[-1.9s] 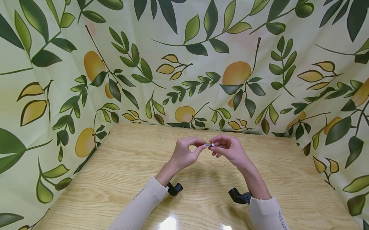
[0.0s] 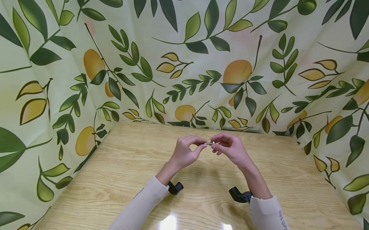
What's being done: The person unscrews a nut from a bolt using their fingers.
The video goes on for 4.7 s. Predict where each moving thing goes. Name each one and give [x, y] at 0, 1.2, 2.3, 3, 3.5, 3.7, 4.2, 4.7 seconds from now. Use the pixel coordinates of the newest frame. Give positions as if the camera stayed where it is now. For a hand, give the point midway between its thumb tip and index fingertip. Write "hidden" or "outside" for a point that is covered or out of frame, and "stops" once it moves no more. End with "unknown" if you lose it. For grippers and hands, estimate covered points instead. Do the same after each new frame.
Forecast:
silver metal bolt: [209, 143] [208, 144] [206, 140] [199, 149] [195, 157] stops
small silver nut: [213, 143] [213, 143] [216, 141] [218, 140] [221, 139] [221, 139] [215, 145] [210, 158]
left hand: [209, 146] [209, 145] [206, 142] [200, 150] [196, 159] stops
right hand: [214, 145] [214, 145] [217, 142] [220, 141] [222, 140] [223, 141] [218, 146] [213, 160]

